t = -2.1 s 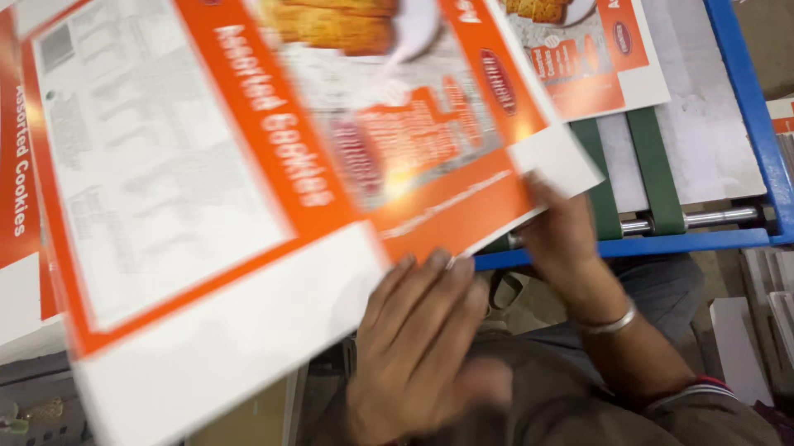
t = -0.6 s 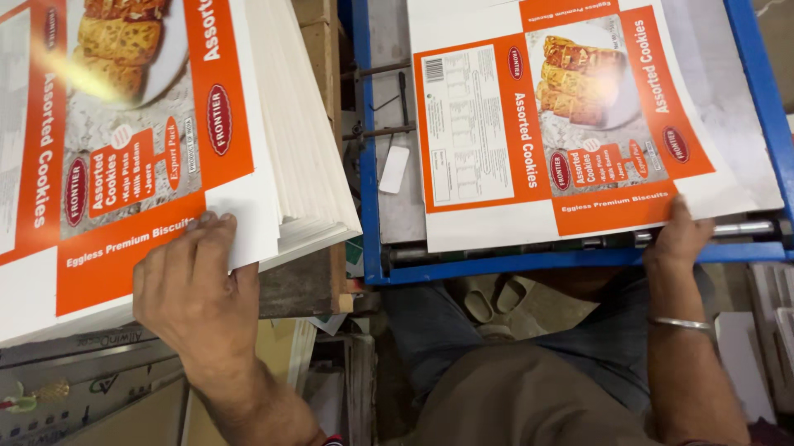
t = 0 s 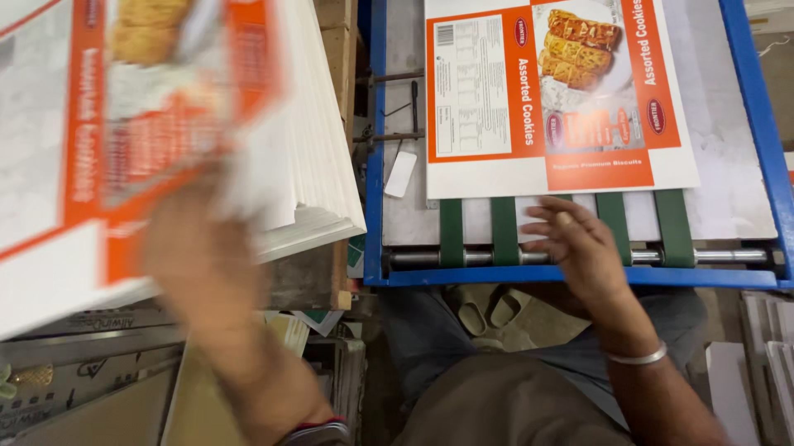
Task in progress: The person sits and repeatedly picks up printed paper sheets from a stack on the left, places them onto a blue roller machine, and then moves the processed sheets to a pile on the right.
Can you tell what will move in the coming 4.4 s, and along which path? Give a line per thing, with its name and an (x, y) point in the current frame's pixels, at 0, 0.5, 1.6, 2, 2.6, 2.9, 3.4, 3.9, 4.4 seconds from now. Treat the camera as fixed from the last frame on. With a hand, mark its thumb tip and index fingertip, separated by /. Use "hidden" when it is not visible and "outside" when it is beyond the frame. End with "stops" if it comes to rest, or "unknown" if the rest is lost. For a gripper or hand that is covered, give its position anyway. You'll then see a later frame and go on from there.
printed orange cookie box sheet: (112, 118) (367, 132) (581, 164) (568, 119) (563, 65) (563, 65) (563, 65) (563, 65) hidden
printed orange cookie box sheet: hidden (72, 129) (122, 90) (112, 92) (181, 125) (292, 132) (575, 121) (574, 182) (569, 131)
printed orange cookie box sheet: hidden hidden hidden hidden hidden (45, 135) (93, 112) (126, 98) (130, 95)
left hand: (247, 207)/(230, 173) (452, 331)/(420, 266) (239, 230)/(233, 208) (251, 222)/(234, 206) (359, 232)/(350, 187) (471, 302)/(435, 232) (276, 206)/(235, 171) (243, 211)/(226, 199) (244, 225)/(232, 199)
right hand: (564, 221)/(544, 206) (602, 176)/(604, 147) (697, 254)/(720, 237) (645, 220)/(642, 216) (542, 230)/(513, 197) (543, 188)/(535, 162) (704, 208)/(730, 190) (711, 291)/(730, 268) (676, 219)/(687, 209)

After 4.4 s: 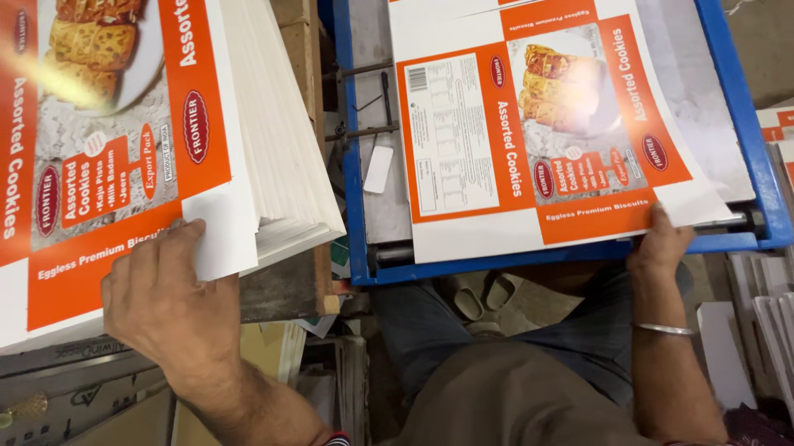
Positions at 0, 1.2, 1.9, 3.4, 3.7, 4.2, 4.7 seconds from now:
printed orange cookie box sheet: (546, 124) (469, 70) (469, 70) hidden hidden hidden hidden
printed orange cookie box sheet: (68, 136) (449, 87) (550, 174) (538, 63) stops
printed orange cookie box sheet: hidden outside (54, 152) (251, 160) (466, 109) (558, 153) (559, 172)
left hand: (214, 254)/(197, 230) (293, 254)/(236, 219) (201, 244)/(185, 236) (523, 328)/(513, 276) outside outside outside
right hand: (657, 204)/(668, 192) (608, 149)/(616, 118) (691, 275)/(712, 249) (527, 226)/(502, 204) (624, 177)/(637, 152) (686, 251)/(705, 229) (693, 271)/(711, 247)

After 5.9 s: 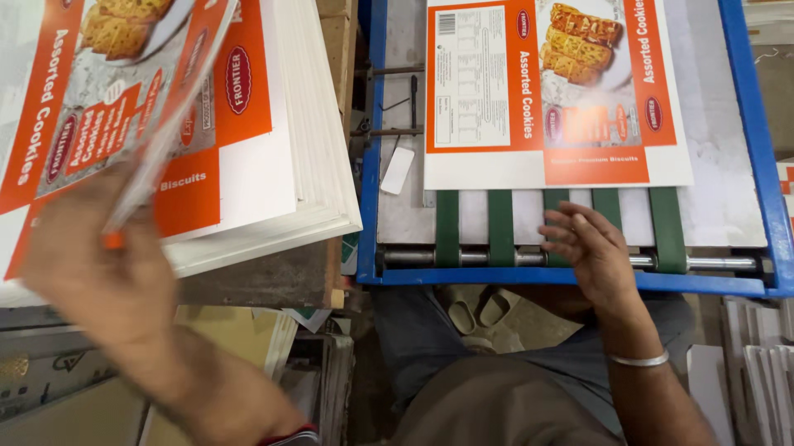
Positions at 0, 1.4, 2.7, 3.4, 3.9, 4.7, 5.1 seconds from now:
printed orange cookie box sheet: (81, 105) (571, 188) (561, 45) (561, 45) (561, 45) hidden hidden
printed orange cookie box sheet: (217, 130) (117, 92) (213, 74) (566, 112) (574, 169) (585, 66) (585, 66)
printed orange cookie box sheet: hidden hidden hidden (117, 63) (117, 82) (117, 80) (202, 100)
left hand: (174, 199)/(152, 162) (239, 216)/(230, 197) (375, 240)/(371, 191) (261, 200)/(246, 153) (235, 208)/(236, 191) (214, 225)/(201, 196) (380, 238)/(373, 191)
right hand: (578, 219)/(560, 208) (699, 298)/(722, 275) (518, 250)/(487, 206) (680, 211)/(704, 194) (702, 284)/(721, 262) (585, 240)/(575, 232) (515, 250)/(485, 212)

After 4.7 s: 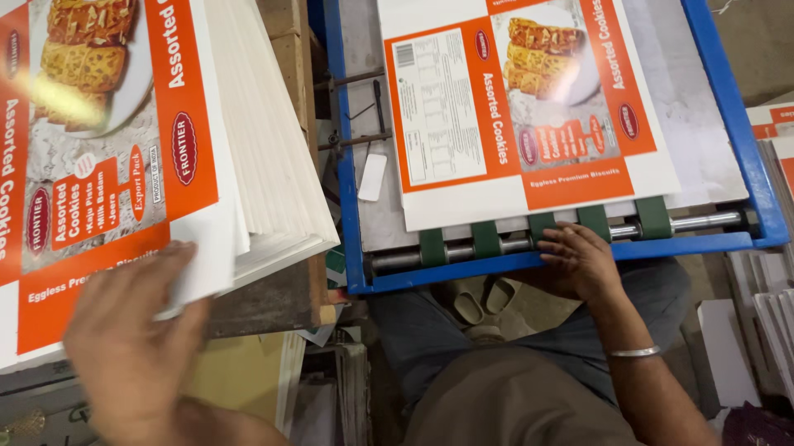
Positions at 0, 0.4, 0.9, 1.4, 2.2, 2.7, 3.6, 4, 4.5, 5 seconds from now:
printed orange cookie box sheet: (62, 155) (138, 175) (405, 141) (526, 155) (521, 124) (518, 80) (518, 80) (518, 80) (518, 80) hidden
printed orange cookie box sheet: hidden hidden (49, 151) (51, 172) (62, 155) (63, 152) (461, 104) (553, 145) (535, 153) (519, 103)
printed orange cookie box sheet: hidden hidden hidden hidden hidden (175, 191) (175, 191) (56, 159) (72, 153) (58, 156)
left hand: (180, 287)/(161, 262) (348, 275)/(333, 230) (352, 316)/(316, 272) (206, 258)/(196, 231) (216, 256)/(193, 245) (121, 270)/(108, 237) (247, 283)/(199, 247) (204, 254)/(189, 234) (192, 268)/(182, 240) (201, 287)/(177, 249)
right hand: (569, 230)/(558, 223) (488, 264)/(456, 228) (597, 173)/(604, 152) (684, 239)/(702, 214) (636, 203)/(645, 188) (566, 225)/(554, 216) (615, 176)/(630, 154) (684, 236)/(704, 211) (671, 234)/(689, 212) (597, 215)/(590, 211)

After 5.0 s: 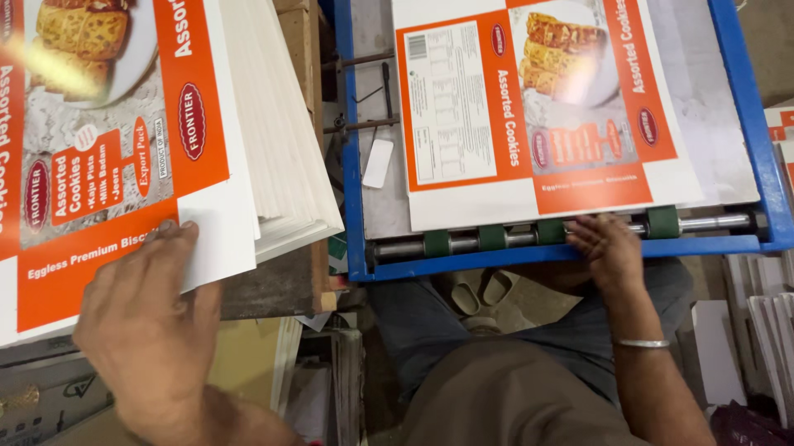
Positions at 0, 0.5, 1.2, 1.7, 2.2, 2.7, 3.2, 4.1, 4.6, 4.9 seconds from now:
printed orange cookie box sheet: (533, 99) (541, 63) (541, 63) (541, 63) hidden hidden hidden hidden hidden hidden
printed orange cookie box sheet: (62, 130) (165, 166) (500, 94) (537, 166) (544, 121) (541, 61) (541, 61) (541, 61) (541, 61) hidden
printed orange cookie box sheet: hidden hidden (8, 191) (56, 148) (72, 113) (60, 114) (233, 134) (554, 142) (544, 133) (538, 107)
printed orange cookie box sheet: hidden hidden hidden hidden hidden (170, 171) (170, 171) (55, 128) (70, 133) (64, 128)
left hand: (207, 274)/(183, 234) (385, 272)/(372, 226) (217, 231)/(191, 205) (211, 245)/(203, 226) (214, 241)/(204, 225) (106, 245)/(90, 220) (464, 278)/(448, 221) (214, 238)/(200, 219) (206, 232)/(190, 224) (216, 228)/(191, 222)
right hand: (605, 217)/(598, 212) (505, 260)/(473, 223) (656, 170)/(672, 148) (684, 266)/(703, 237) (667, 203)/(682, 188) (589, 215)/(578, 208) (492, 225)/(473, 187) (686, 241)/(706, 214) (682, 225)/(702, 203) (656, 188)/(667, 176)

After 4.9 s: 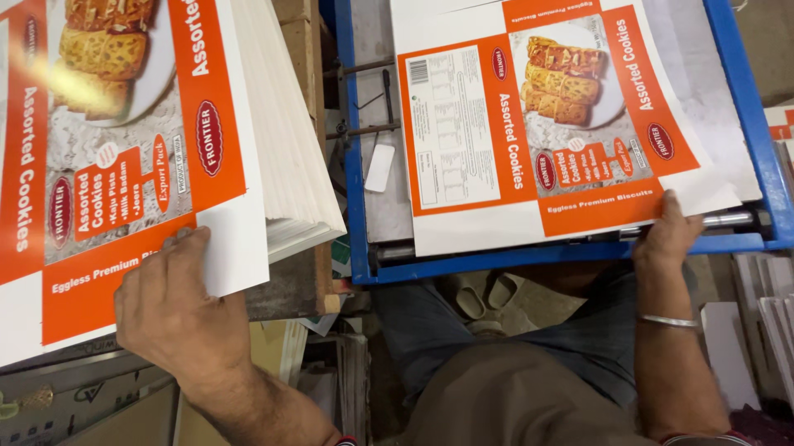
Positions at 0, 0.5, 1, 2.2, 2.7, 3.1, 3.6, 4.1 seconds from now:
printed orange cookie box sheet: (546, 115) (549, 74) (549, 74) (549, 74) hidden hidden hidden hidden
printed orange cookie box sheet: (74, 149) (75, 136) (250, 161) (559, 153) (541, 101) (520, 72) (520, 72) hidden
printed orange cookie box sheet: hidden (206, 197) hidden (82, 147) (71, 147) (58, 169) (310, 153) (567, 108)
printed orange cookie box sheet: hidden hidden hidden hidden hidden (212, 198) (212, 198) (65, 140)
left hand: (224, 243)/(200, 238) (164, 271)/(150, 229) (469, 317)/(442, 256) (214, 246)/(193, 240) (211, 258)/(194, 233) (185, 252)/(173, 229) (418, 326)/(383, 268) (232, 238)/(196, 202)
right hand: (667, 193)/(678, 181) (560, 218)/(546, 207) (512, 210)/(496, 183) (701, 245)/(716, 221) (619, 210)/(612, 203) (550, 212)/(531, 198) (548, 187)/(544, 157) (686, 197)/(709, 179)

